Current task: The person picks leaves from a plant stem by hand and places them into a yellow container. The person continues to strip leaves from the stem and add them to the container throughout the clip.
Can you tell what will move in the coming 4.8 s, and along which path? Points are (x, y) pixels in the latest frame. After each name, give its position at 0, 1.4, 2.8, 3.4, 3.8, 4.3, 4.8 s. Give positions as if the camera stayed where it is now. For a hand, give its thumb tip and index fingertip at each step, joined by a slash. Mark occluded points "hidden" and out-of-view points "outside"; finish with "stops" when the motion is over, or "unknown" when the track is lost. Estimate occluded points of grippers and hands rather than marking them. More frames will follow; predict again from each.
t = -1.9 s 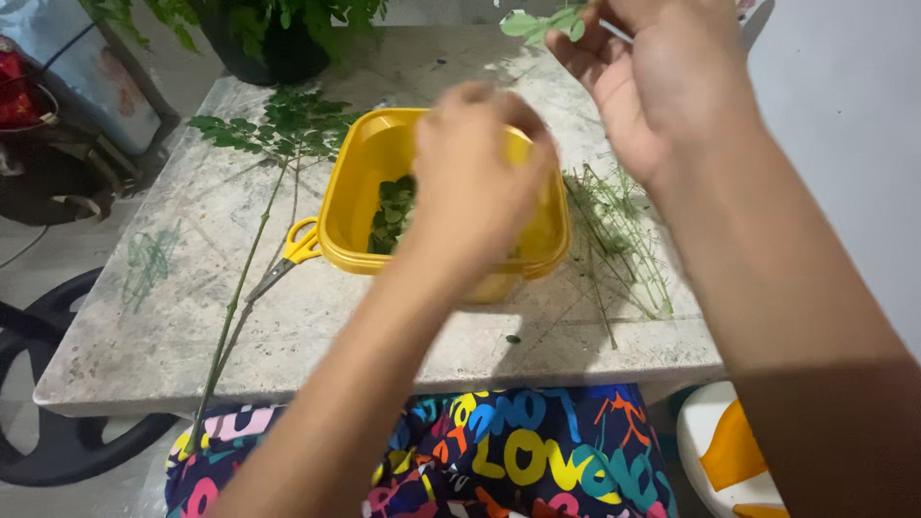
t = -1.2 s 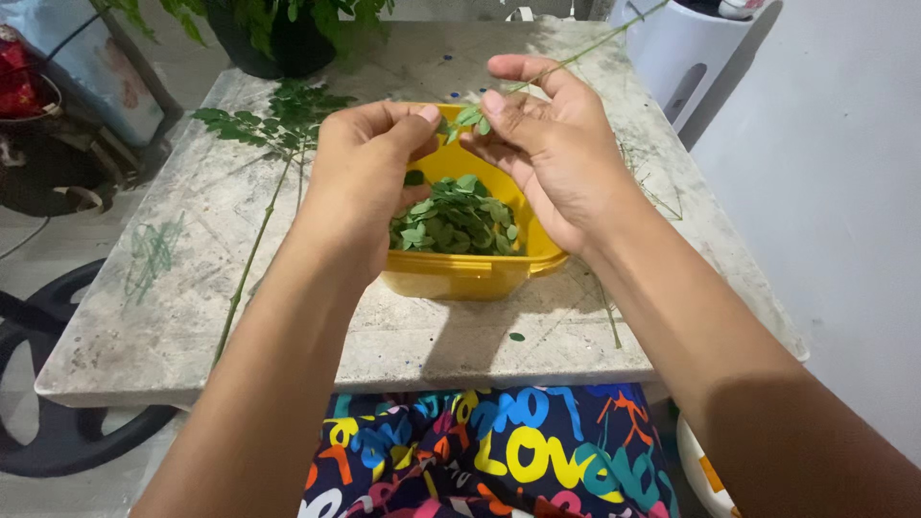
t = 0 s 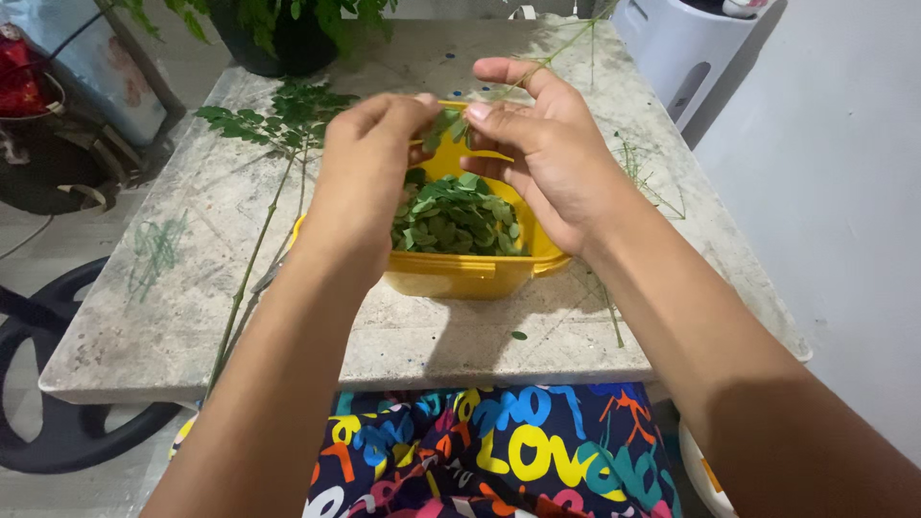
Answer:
small thin moringa sprig: (515, 83) (532, 78) (487, 124) (623, 115) hidden hidden hidden
long green moringa branch: (269, 214) (269, 214) (269, 214) (269, 214) (269, 214) (272, 139) (435, 160)
left hand: (422, 110)/(438, 120) (456, 127)/(456, 141) (411, 140)/(406, 140) (368, 49)/(409, 36) (255, 169)/(258, 166) (278, 151)/(271, 134) (442, 212)/(426, 187)
right hand: (474, 108)/(476, 69) (486, 99)/(495, 92) (449, 138)/(446, 120) (625, 83)/(623, 86) (605, 137)/(623, 118) (394, 107)/(391, 101) (439, 71)/(438, 77)

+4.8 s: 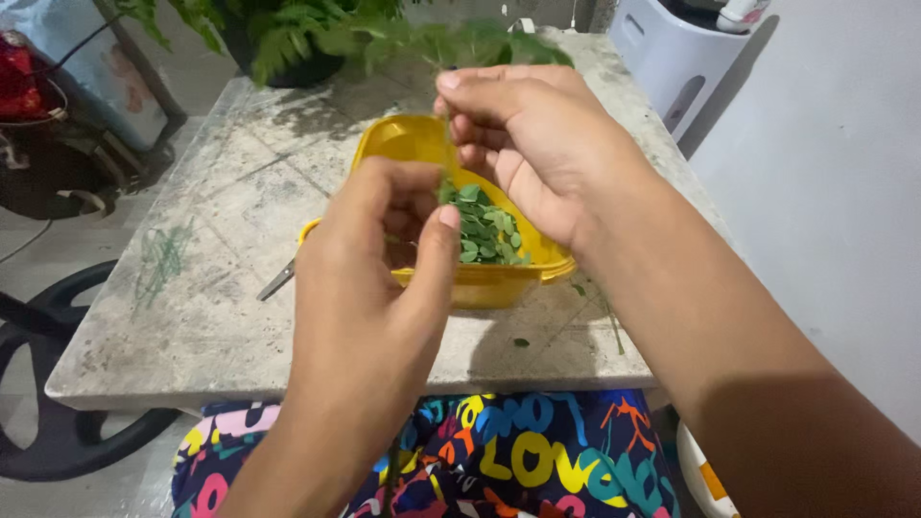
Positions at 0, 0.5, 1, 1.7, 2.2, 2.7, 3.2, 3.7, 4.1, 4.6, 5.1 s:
long green moringa branch: (446, 165) (450, 200) (436, 206) (314, 189) (354, 113) stops
leafy moringa sprig: hidden hidden (374, 211) (252, 263) (347, 168) (461, 101) (448, 117) (412, 90) (482, 62) (498, 66) (504, 73)
left hand: (451, 215)/(435, 191) (401, 55)/(396, 39) (410, 42)/(420, 74) (336, 121)/(324, 136) outside/(390, 26) (414, 10)/(405, 34) (439, 96)/(451, 131) (397, 78)/(424, 86) (403, 77)/(434, 98) (425, 88)/(433, 100) (410, 98)/(427, 111)
right hand: (450, 81)/(447, 86) (458, 77)/(436, 69) (446, 82)/(431, 72) (473, 100)/(459, 97) (416, 133)/(410, 97) (525, 71)/(522, 59) (473, 151)/(469, 106) (456, 149)/(458, 156) (481, 118)/(475, 122) (495, 108)/(482, 120) (497, 111)/(483, 121)

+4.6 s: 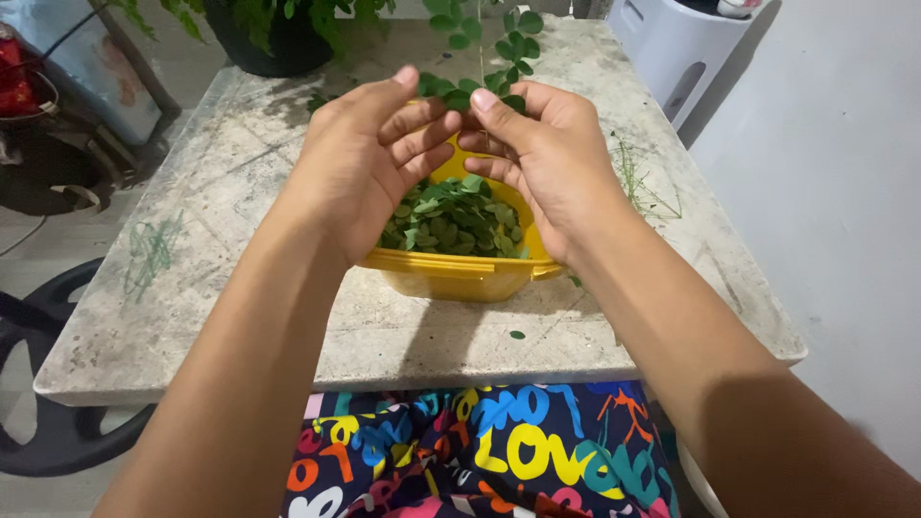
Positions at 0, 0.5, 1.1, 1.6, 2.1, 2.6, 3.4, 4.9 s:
leafy moringa sprig: (482, 50) (488, 58) (499, 49) (502, 44) (517, 46) (520, 54) (522, 51) (517, 47)
left hand: (406, 76)/(417, 89) (392, 88)/(411, 101) (408, 115)/(411, 83) (444, 112)/(449, 121) (423, 99)/(433, 114) (429, 102)/(431, 114) (430, 104)/(442, 122) (401, 91)/(413, 98)
right hand: (480, 95)/(467, 108) (483, 99)/(468, 110) (489, 97)/(480, 104) (491, 95)/(482, 107) (499, 89)/(484, 101) (499, 89)/(486, 99) (499, 90)/(487, 107) (483, 94)/(477, 105)

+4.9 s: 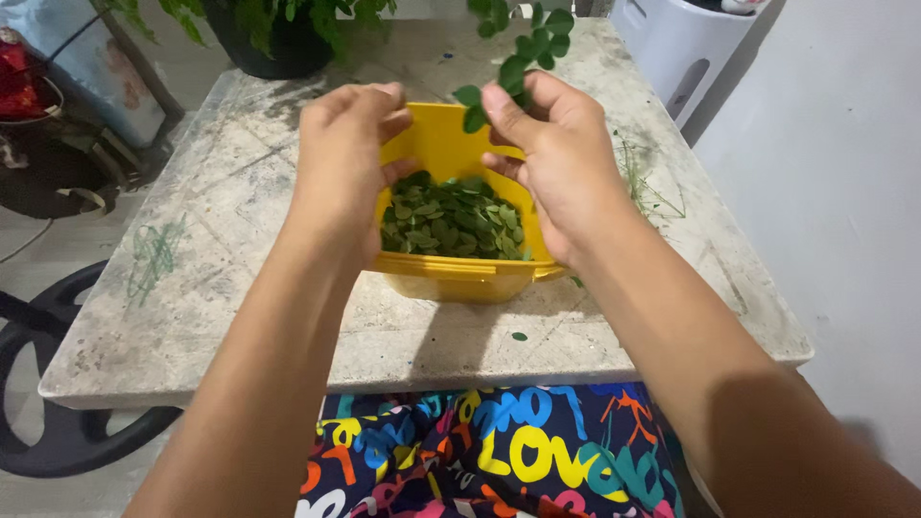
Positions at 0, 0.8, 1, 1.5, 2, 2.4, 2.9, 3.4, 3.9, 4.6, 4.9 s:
leafy moringa sprig: (518, 46) (509, 58) (516, 54) (533, 53) (527, 49) (512, 54) (464, 78) (458, 46) (468, 60) (518, 68) (499, 68)
left hand: (401, 92)/(414, 99) (413, 97)/(427, 109) (415, 107)/(425, 111) (436, 112)/(441, 111) (436, 116)/(440, 128) (402, 110)/(418, 115) (434, 125)/(437, 129) (452, 95)/(447, 103) (449, 114)/(438, 97) (437, 133)/(436, 96) (411, 105)/(443, 107)
right hand: (484, 94)/(478, 105) (482, 106)/(477, 101) (487, 105)/(484, 97) (487, 100)/(489, 95) (479, 106)/(477, 105) (487, 109)/(482, 105) (465, 122)/(476, 114) (461, 134)/(483, 115) (470, 111)/(483, 106) (500, 97)/(500, 99) (483, 110)/(486, 109)

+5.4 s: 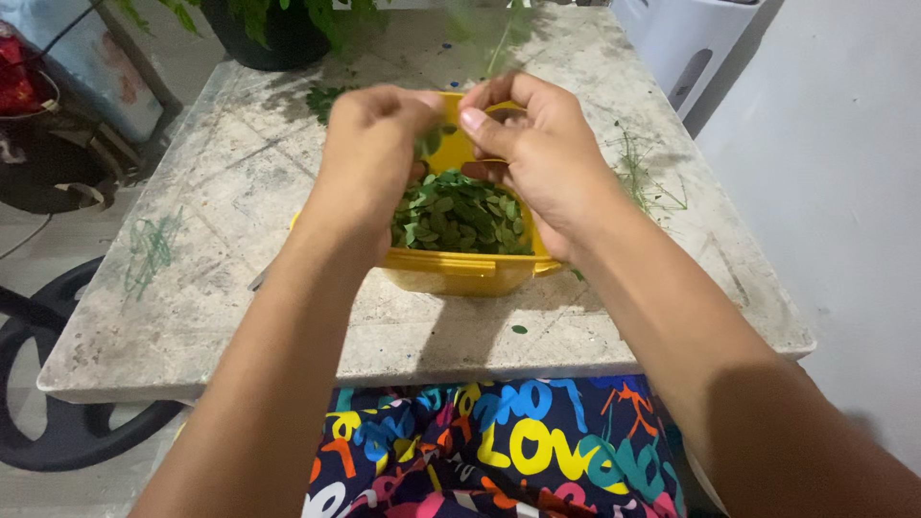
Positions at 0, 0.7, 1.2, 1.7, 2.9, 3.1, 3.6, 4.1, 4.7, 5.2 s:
leafy moringa sprig: (494, 58) (519, 46) (574, 31) (587, 56) (515, 56) (511, 53) (510, 48) (520, 46) (524, 45) (551, 36)
left hand: (426, 96)/(437, 110) (441, 115)/(452, 129) (395, 75)/(397, 80) (445, 86)/(445, 94) (398, 77)/(427, 78) (437, 89)/(451, 106) (444, 89)/(456, 110) (414, 72)/(437, 93) (403, 92)/(425, 100) (427, 98)/(439, 104)
right hand: (465, 112)/(468, 114) (467, 115)/(467, 109) (505, 81)/(507, 79) (501, 82)/(510, 78) (493, 99)/(491, 106) (486, 101)/(485, 109) (479, 101)/(479, 112) (504, 100)/(503, 106) (510, 94)/(506, 102) (511, 87)/(511, 95)

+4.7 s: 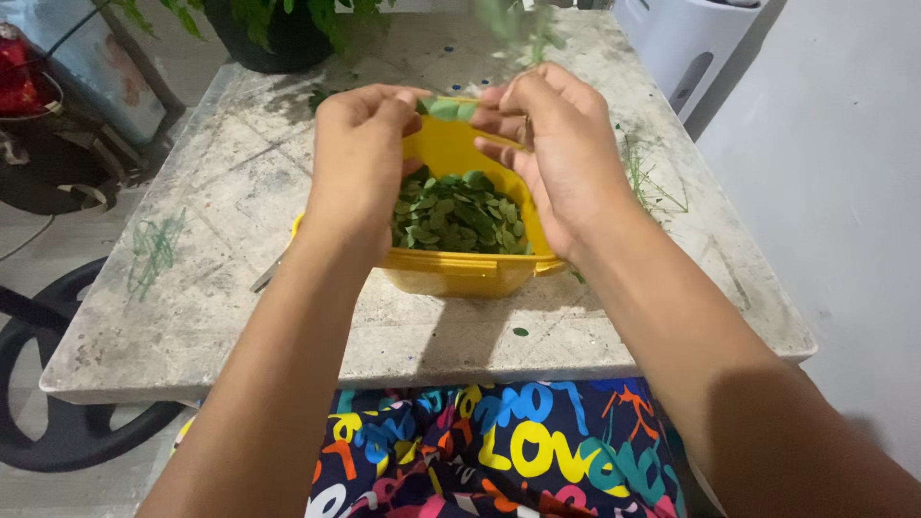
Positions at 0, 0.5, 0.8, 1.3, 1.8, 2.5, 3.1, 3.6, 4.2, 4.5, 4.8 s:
leafy moringa sprig: (527, 46) (554, 37) (542, 40) (556, 37) (556, 40) (454, 63) (440, 59) (488, 51) (495, 47) (479, 49) (491, 50)
left hand: (406, 94)/(428, 101) (430, 99)/(442, 105) (434, 97)/(448, 116) (427, 92)/(440, 108) (395, 109)/(410, 94) (441, 87)/(396, 50) (448, 101)/(420, 58) (429, 89)/(434, 103) (419, 87)/(430, 88) (422, 89)/(433, 102) (413, 104)/(416, 92)
right hand: (512, 95)/(509, 103) (513, 88)/(514, 96) (500, 99)/(505, 102) (511, 93)/(511, 98) (494, 104)/(494, 107) (445, 163)/(431, 135) (469, 107)/(462, 120) (492, 89)/(485, 106) (499, 84)/(496, 98) (481, 94)/(480, 111) (489, 89)/(486, 103)

